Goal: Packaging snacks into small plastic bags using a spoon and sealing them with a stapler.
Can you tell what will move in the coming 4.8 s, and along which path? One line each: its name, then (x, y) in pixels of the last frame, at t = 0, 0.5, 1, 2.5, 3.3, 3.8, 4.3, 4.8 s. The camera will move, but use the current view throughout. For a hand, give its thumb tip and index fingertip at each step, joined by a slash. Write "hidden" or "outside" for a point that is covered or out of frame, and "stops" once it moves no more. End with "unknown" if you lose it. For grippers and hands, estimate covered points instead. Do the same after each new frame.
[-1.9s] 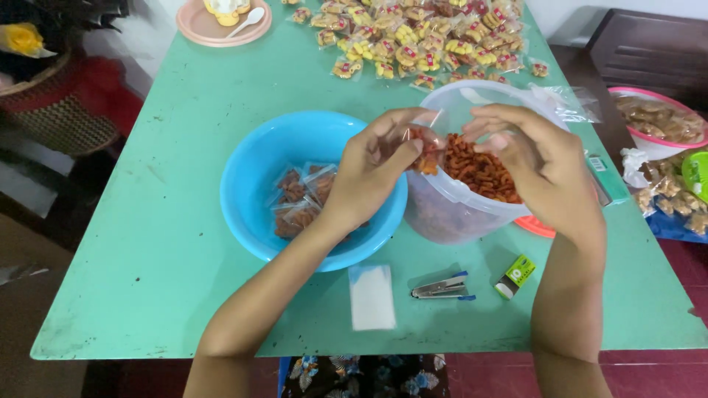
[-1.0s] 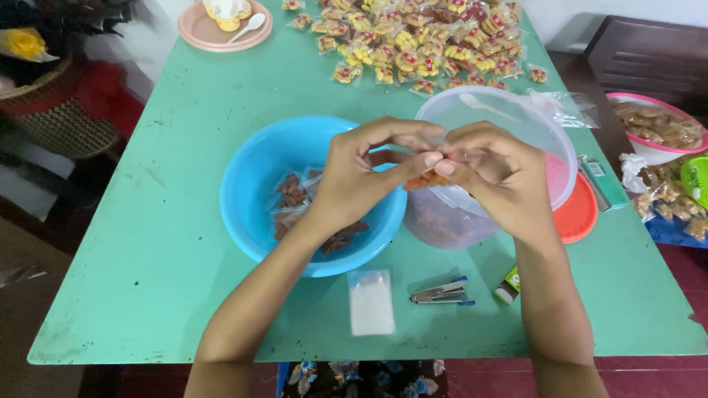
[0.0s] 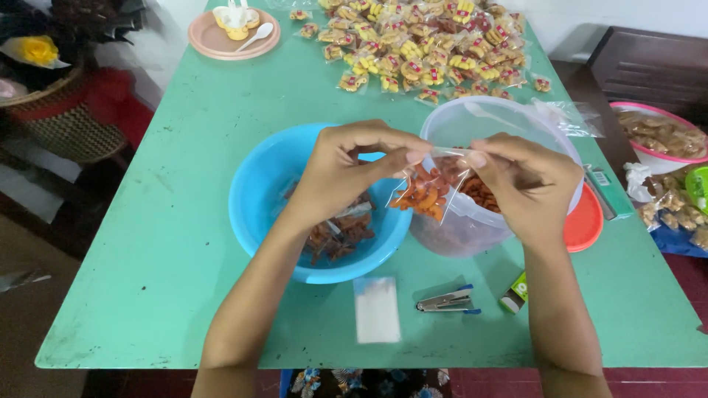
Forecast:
small clear bag filled with orange snacks: (428, 186) (426, 178) (433, 177) (393, 163) (464, 194) (461, 188) (463, 191) (488, 209)
metal stapler with blue tips: (447, 301) (447, 301) (447, 301) (436, 296) (608, 262) (565, 223) (570, 222) (595, 174)
left hand: (412, 156)/(428, 145) (418, 156)/(424, 128) (405, 167)/(429, 162) (402, 146)/(406, 150) (487, 241)/(485, 237) (491, 280)/(490, 226) (478, 258)/(498, 263) (484, 223)/(492, 219)
right hand: (473, 153)/(474, 146) (462, 160)/(472, 142) (479, 158)/(471, 166) (420, 312)/(433, 292) (692, 344)/(619, 257) (582, 228)/(564, 214) (675, 239)/(562, 221) (657, 171)/(618, 164)

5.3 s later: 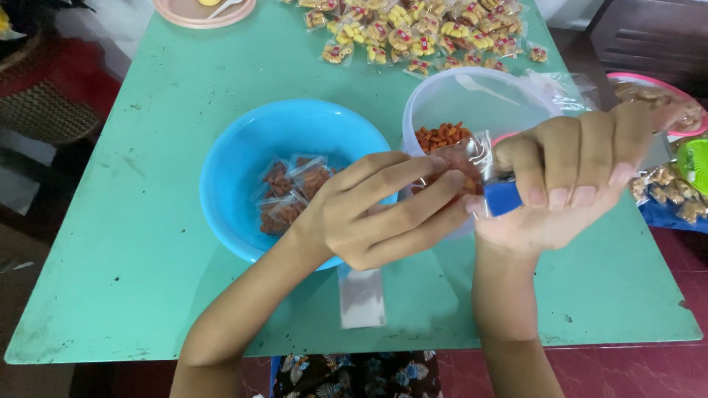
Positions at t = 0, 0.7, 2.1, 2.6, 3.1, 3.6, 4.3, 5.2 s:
small clear bag filled with orange snacks: (459, 171) (457, 170) (378, 234) (378, 279) (300, 183) (295, 178) stops
metal stapler with blue tips: (570, 179) (555, 195) (436, 285) (442, 289) (448, 292) stops
small clear plastic bag: hidden hidden hidden hidden hidden hidden (363, 292) (401, 294)
left hand: (460, 210)/(468, 202) (442, 219)/(437, 214) (386, 253)/(373, 233) (368, 313)/(356, 272) (371, 303)/(376, 292) (366, 289)/(368, 268) (369, 292)/(366, 275) (384, 296)/(414, 275)
right hand: (638, 133)/(620, 180) (580, 180)/(574, 201) (418, 305)/(423, 271) (393, 299)/(398, 288) (302, 200)/(301, 182) (316, 215)/(308, 196) (383, 325)/(376, 318) (421, 286)/(423, 272)

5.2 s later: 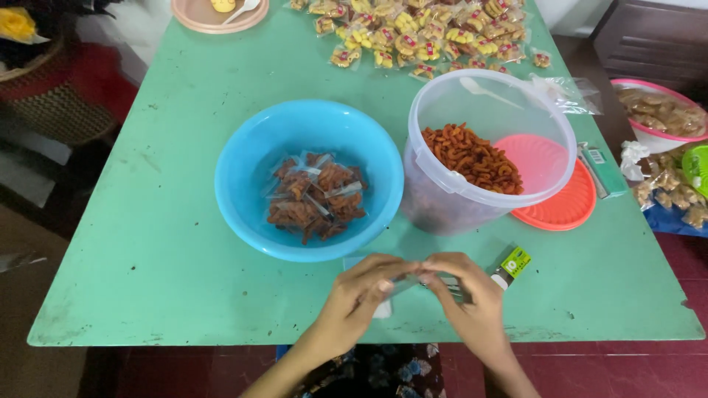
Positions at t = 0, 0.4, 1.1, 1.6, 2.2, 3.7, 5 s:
small clear plastic bag: (405, 283) (440, 224) (457, 141) (445, 141) (436, 128) (427, 137) (428, 160)
left hand: (390, 283)/(418, 265) (428, 226)/(429, 215) (427, 113)/(441, 90) (433, 143)/(432, 136) (424, 128)/(419, 130) (436, 148)/(451, 111) (417, 166)/(436, 145)
right hand: (425, 277)/(426, 263) (450, 222)/(466, 210) (476, 132)/(505, 107) (456, 130)/(458, 129) (470, 120)/(449, 132) (444, 150)/(442, 138) (431, 170)/(415, 159)

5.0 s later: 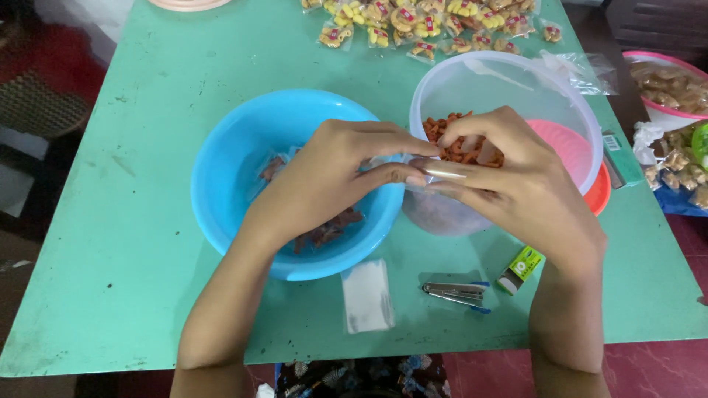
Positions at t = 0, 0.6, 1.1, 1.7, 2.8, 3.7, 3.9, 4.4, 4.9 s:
small clear plastic bag: (434, 171) (415, 157) (413, 149) (408, 144) (404, 143) (416, 151) stops
long white plastic spoon: hidden hidden (512, 111) (499, 137) (493, 146) (484, 153) (490, 147) (489, 143) (490, 134)
left hand: (420, 181)/(442, 154) (397, 155)/(416, 132) (390, 151)/(407, 125) (388, 152)/(402, 122) (382, 150)/(397, 123) (394, 157)/(414, 129) stops
right hand: (437, 182)/(418, 170) (480, 185)/(443, 165) (516, 116)/(508, 106) (539, 144)/(499, 146) (509, 128)/(502, 140) (484, 136)/(486, 156) (500, 129)/(489, 141) (501, 125)/(491, 137) (513, 108)/(507, 121)

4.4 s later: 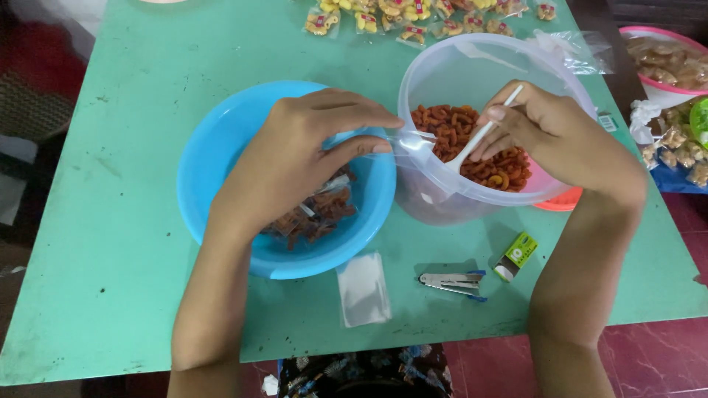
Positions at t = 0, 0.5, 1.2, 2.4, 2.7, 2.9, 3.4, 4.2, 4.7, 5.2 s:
small clear plastic bag: (405, 145) (403, 144) (401, 142) (409, 135) (406, 130) (404, 126) (429, 141) (404, 140) (383, 115) (398, 123)
long white plastic spoon: (482, 132) (484, 121) (495, 122) (512, 99) (511, 94) (503, 90) (515, 113) (537, 109) (483, 106) (473, 137)
left hand: (381, 150)/(403, 121) (383, 148)/(401, 121) (379, 145)/(397, 118) (388, 144)/(403, 117) (386, 137)/(398, 111) (386, 134)/(396, 106) (399, 147)/(427, 124) (382, 145)/(413, 122) (346, 119)/(372, 99) (369, 127)/(391, 110)
right hand: (494, 112)/(484, 124) (506, 94)/(500, 107) (534, 77)/(523, 93) (573, 50)/(564, 65) (575, 44)/(558, 61) (559, 52)/(559, 63) (606, 60)/(580, 78) (681, 60)/(656, 74) (514, 93)/(495, 99) (538, 134)/(482, 140)

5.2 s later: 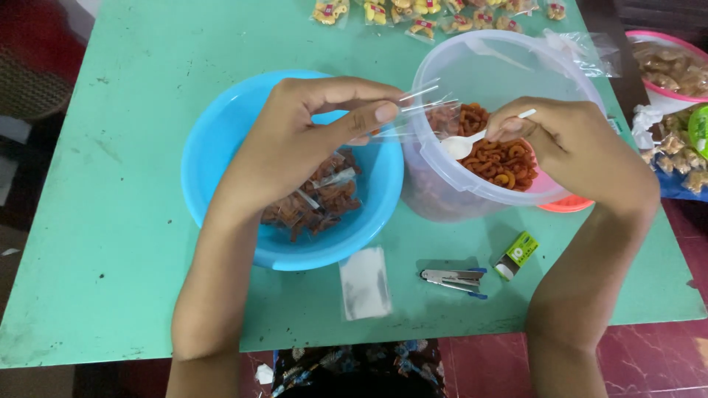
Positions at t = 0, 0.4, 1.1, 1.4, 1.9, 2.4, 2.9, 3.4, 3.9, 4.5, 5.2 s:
small clear plastic bag: (418, 114) (418, 114) (420, 117) (418, 116) (416, 114) (418, 120) (419, 123) (427, 130) (451, 146) (451, 157) (453, 156)
long white plastic spoon: (485, 133) (493, 139) (496, 133) (498, 117) (503, 116) (523, 97) (543, 93) (531, 98) (561, 88) (554, 121) (540, 120)
left hand: (390, 116)/(411, 101) (391, 114)/(411, 102) (396, 119)/(416, 103) (396, 115)/(415, 101) (393, 114)/(408, 100) (397, 118)/(413, 107) (404, 121)/(422, 106) (413, 134)/(432, 111) (413, 178)/(445, 121) (416, 155)/(450, 135) (421, 158)/(456, 137)
right hand: (550, 132)/(493, 136) (542, 129)/(494, 147) (526, 105)/(499, 124) (537, 84)/(510, 104) (541, 76)/(518, 102) (587, 50)/(563, 75) (627, 45)/(590, 69) (611, 56)/(565, 80) (672, 31)/(614, 63) (701, 56)/(636, 81) (640, 63)/(593, 90)

